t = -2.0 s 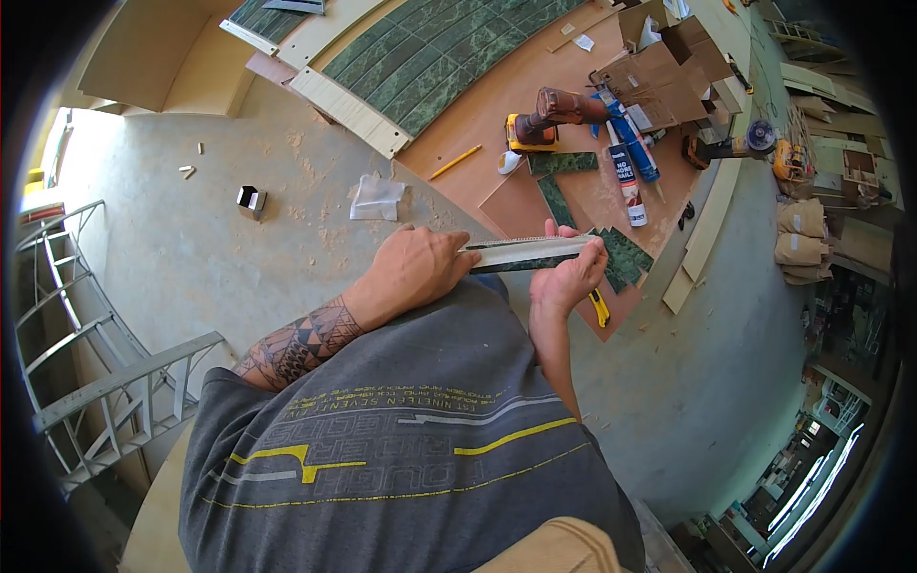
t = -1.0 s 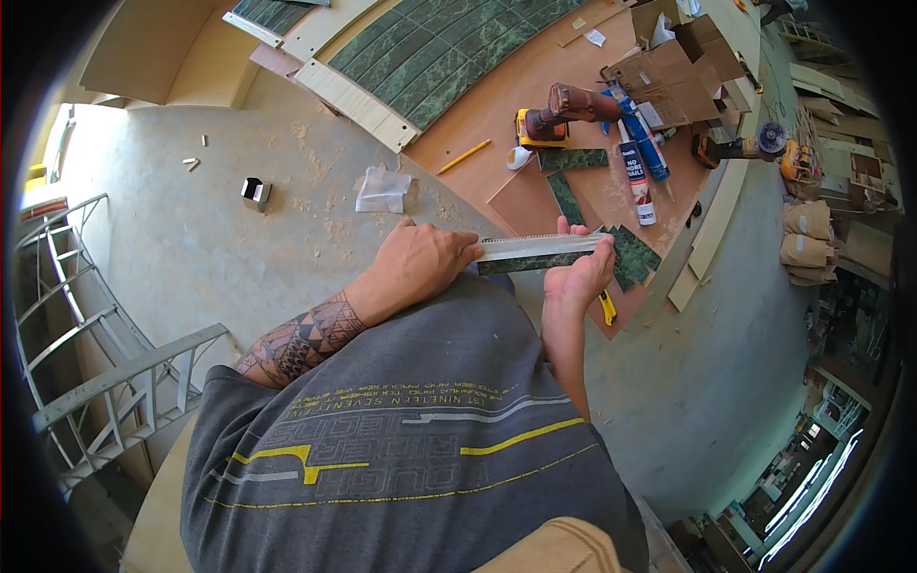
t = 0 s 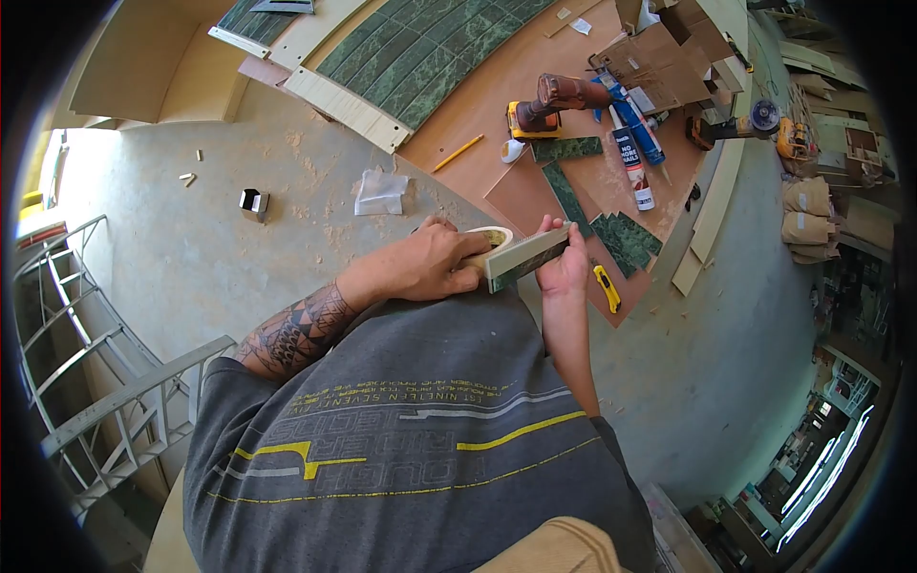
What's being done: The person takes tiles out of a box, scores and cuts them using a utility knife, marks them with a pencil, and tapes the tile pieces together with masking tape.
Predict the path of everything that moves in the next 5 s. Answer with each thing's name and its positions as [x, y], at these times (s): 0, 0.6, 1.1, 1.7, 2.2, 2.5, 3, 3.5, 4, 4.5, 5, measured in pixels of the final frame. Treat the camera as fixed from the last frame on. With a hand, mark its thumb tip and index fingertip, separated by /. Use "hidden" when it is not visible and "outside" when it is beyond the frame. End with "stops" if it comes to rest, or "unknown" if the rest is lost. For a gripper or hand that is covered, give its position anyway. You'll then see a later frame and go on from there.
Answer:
green marbled tile: [527, 256] [542, 259] [604, 222] [594, 245] [544, 250] [546, 253] [557, 259] [540, 213] [546, 205] stops
green marbled tile: [565, 195] [565, 195] [565, 195] [565, 195] [565, 195] [565, 195] [565, 195] [562, 190] [572, 191] [572, 240] [537, 222]
masking tape roll: [489, 244] [479, 222] [481, 240] [484, 263] [440, 255] [442, 259] [460, 261] [449, 208] [472, 200] [534, 206] [505, 202]
left hand: [469, 275]/[489, 248] [468, 260]/[465, 250] [488, 208]/[476, 183] [518, 236]/[513, 245] [472, 233]/[464, 243] [475, 237]/[465, 246] [492, 244]/[490, 249] [484, 193]/[471, 200] [465, 183]/[479, 170] [516, 230]/[535, 186] [512, 230]/[530, 173]
right hand: [576, 224]/[565, 222] [570, 212]/[564, 213] [673, 225]/[657, 213] [662, 232]/[644, 224] [593, 227]/[586, 226] [578, 229]/[575, 226] [585, 236]/[573, 232] [564, 209]/[575, 206] [571, 202]/[583, 200] [543, 236]/[556, 223] [525, 228]/[533, 225]

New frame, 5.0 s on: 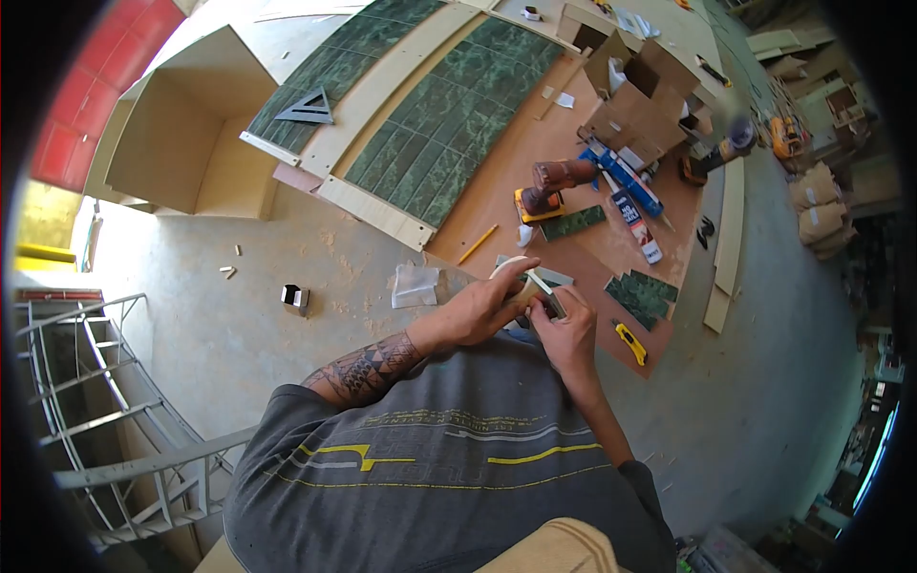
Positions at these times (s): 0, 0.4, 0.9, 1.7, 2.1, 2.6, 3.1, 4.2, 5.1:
green marbled tile: [547, 295] [510, 277] [500, 267] [515, 273] [515, 270] [520, 275] [539, 281] [513, 307] [537, 281]
masking tape roll: [516, 284] [487, 284] [463, 278] [476, 285] [477, 282] [477, 279] hidden hidden [445, 283]
left hand: [525, 306]/[532, 256] [498, 296]/[489, 249] [482, 302]/[465, 239] [487, 309]/[481, 244] [484, 310]/[489, 245] [484, 309]/[480, 247] [482, 281]/[477, 281] [476, 277]/[464, 261] [452, 283]/[452, 283]
right hand: [537, 303]/[543, 299] [505, 288]/[511, 282] [495, 281]/[506, 280] [503, 289]/[508, 285] [505, 288]/[514, 284] [504, 289]/[507, 284] [531, 271]/[521, 266] [508, 298]/[507, 281] [584, 277]/[574, 272]

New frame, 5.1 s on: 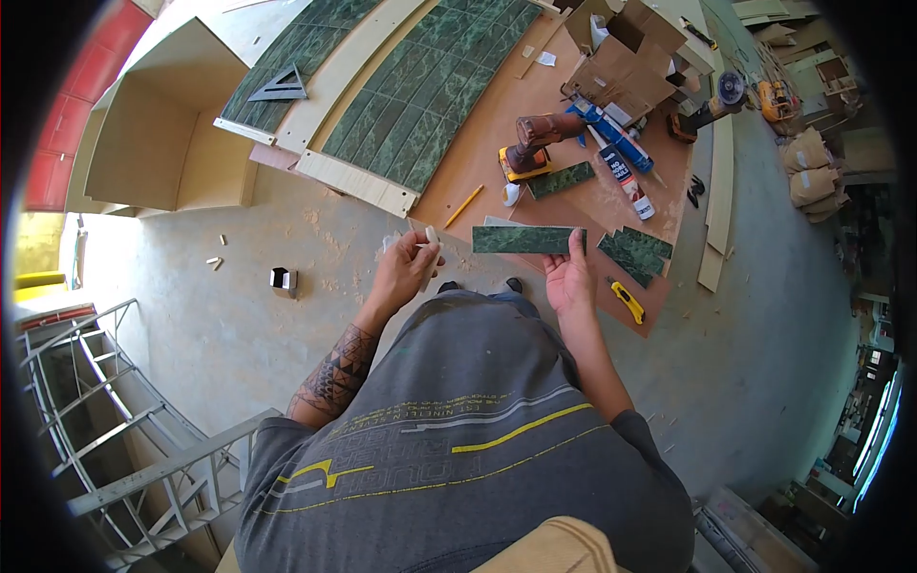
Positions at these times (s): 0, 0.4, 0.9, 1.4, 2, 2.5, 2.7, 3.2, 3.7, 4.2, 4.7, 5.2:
green marbled tile: [527, 241] [508, 262] [501, 265] [500, 269] [505, 275] [506, 279] [507, 279] [500, 276] [500, 266] [502, 265] [515, 262] [519, 265]
masking tape roll: [431, 246] [450, 256] [477, 270] [476, 270] [482, 275] hidden hidden hidden hidden hidden hidden [488, 272]
left hand: [439, 246]/[439, 246] [481, 271]/[479, 261] [489, 262]/[479, 272] [488, 262]/[478, 265] [494, 268]/[484, 270] [497, 269]/[487, 270] [497, 269]/[486, 269] [496, 251]/[486, 264] [499, 242]/[485, 261] [499, 228]/[490, 251] [509, 249]/[499, 246] [503, 267]/[500, 265]
right hand: [577, 233]/[566, 229] [519, 252]/[514, 241] [499, 267]/[496, 253] [500, 269]/[496, 253] [505, 275]/[501, 258] [508, 280]/[503, 262] [508, 280]/[504, 262] [508, 270]/[508, 246] [511, 260]/[515, 235] [518, 254]/[513, 229] [527, 249]/[520, 232] [539, 253]/[528, 238]

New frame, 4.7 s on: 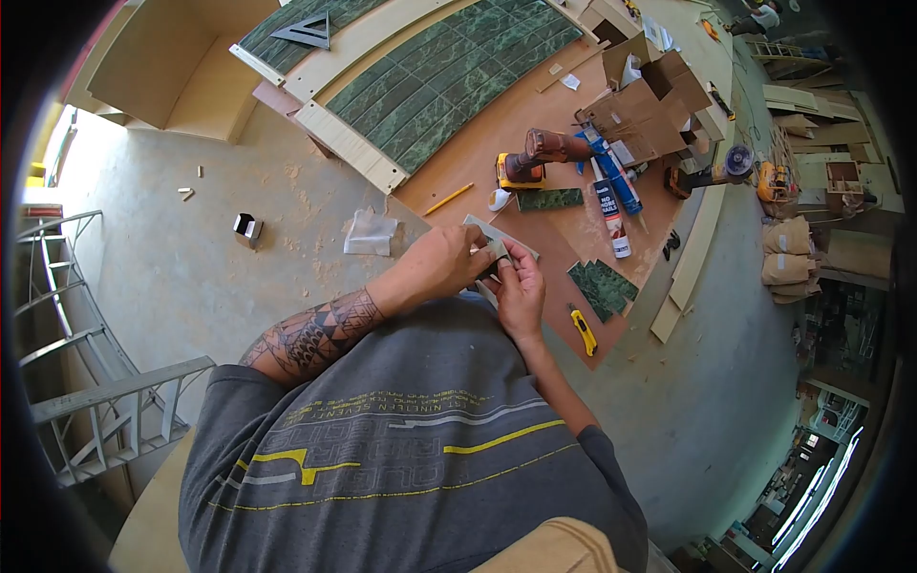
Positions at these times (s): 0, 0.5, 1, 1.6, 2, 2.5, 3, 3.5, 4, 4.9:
green marbled tile: [490, 266] [492, 270] [477, 271] [467, 274] stops
masking tape roll: hidden [463, 270] hidden hidden hidden hidden hidden hidden [389, 265] [395, 259]
left hand: [491, 252]/[479, 247] [481, 268]/[477, 265] [432, 269]/[411, 272] [410, 274]/[385, 278] [411, 276]/[401, 270] [408, 278]/[404, 271] [409, 275]/[405, 271] [410, 274]/[407, 270] [402, 273]/[398, 269] [393, 273]/[386, 266]
right hand: [506, 257]/[503, 239] [515, 264]/[508, 246] [528, 267]/[524, 250] [531, 266]/[526, 248] [531, 270]/[527, 252] [528, 273]/[524, 254] [528, 271]/[523, 253] [530, 271]/[524, 253] [514, 265]/[505, 254] [534, 256]/[520, 256]

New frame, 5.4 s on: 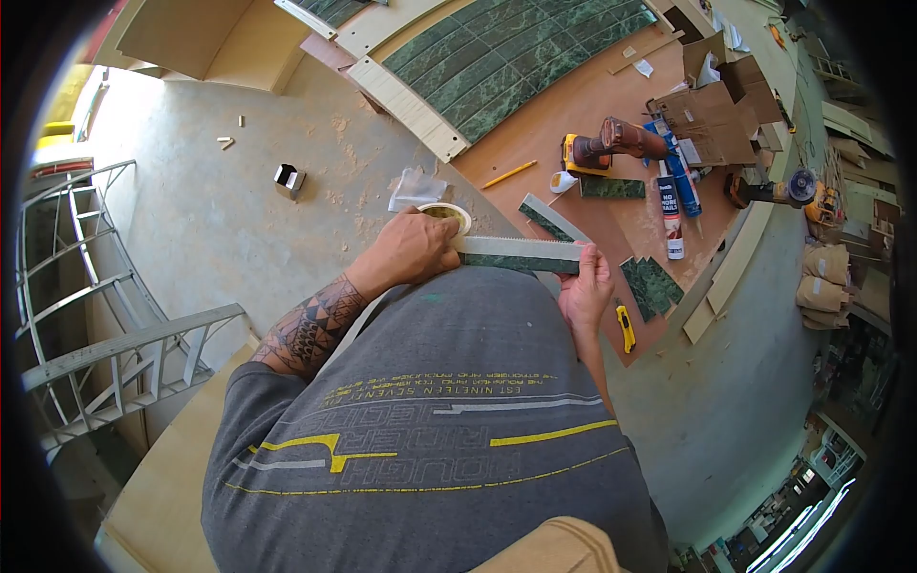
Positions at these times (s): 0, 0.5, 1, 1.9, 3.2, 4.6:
green marbled tile: [519, 256] [630, 267] [620, 273] [593, 252] [601, 274] [604, 228]
masking tape roll: [443, 222] [429, 192] [506, 148] stops
small white glue bottle: [563, 182] [563, 182] [563, 182] [563, 182] [563, 182] [555, 161]
left hand: [446, 251]/[441, 240] [442, 219]/[437, 214] [540, 173]/[541, 162] [570, 211]/[562, 222] [594, 254]/[574, 253] [556, 173]/[548, 137]
right hand: [594, 247]/[580, 245] [678, 293]/[667, 282] [669, 310]/[657, 300] [641, 284]/[626, 277] [639, 274]/[623, 275] [617, 181]/[639, 196]

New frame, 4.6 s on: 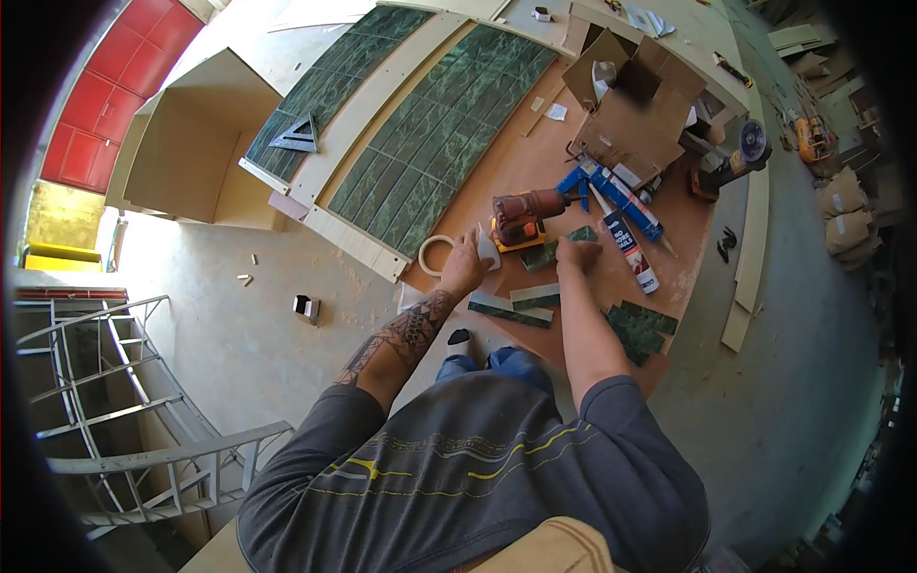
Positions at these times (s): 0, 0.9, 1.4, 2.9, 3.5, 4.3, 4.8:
green marbled tile: [557, 249] [598, 373] [590, 372] [421, 308] [423, 320] stops
masking tape roll: [437, 256] [437, 256] [443, 256] [381, 309] [398, 333] [397, 343] [388, 339]
small white glue bottle: [486, 249] [513, 171] stops
left hand: [490, 259]/[472, 229] [514, 181]/[519, 164] [443, 258]/[443, 252] [399, 339]/[393, 329] [412, 356]/[406, 354] [407, 362]/[404, 359] [398, 367]/[399, 353]
right hand: [564, 239]/[593, 244] [584, 397]/[590, 374] [575, 371]/[575, 357] [404, 321]/[415, 318] [426, 335]/[437, 329] [422, 342]/[430, 339] [415, 344]/[424, 338]

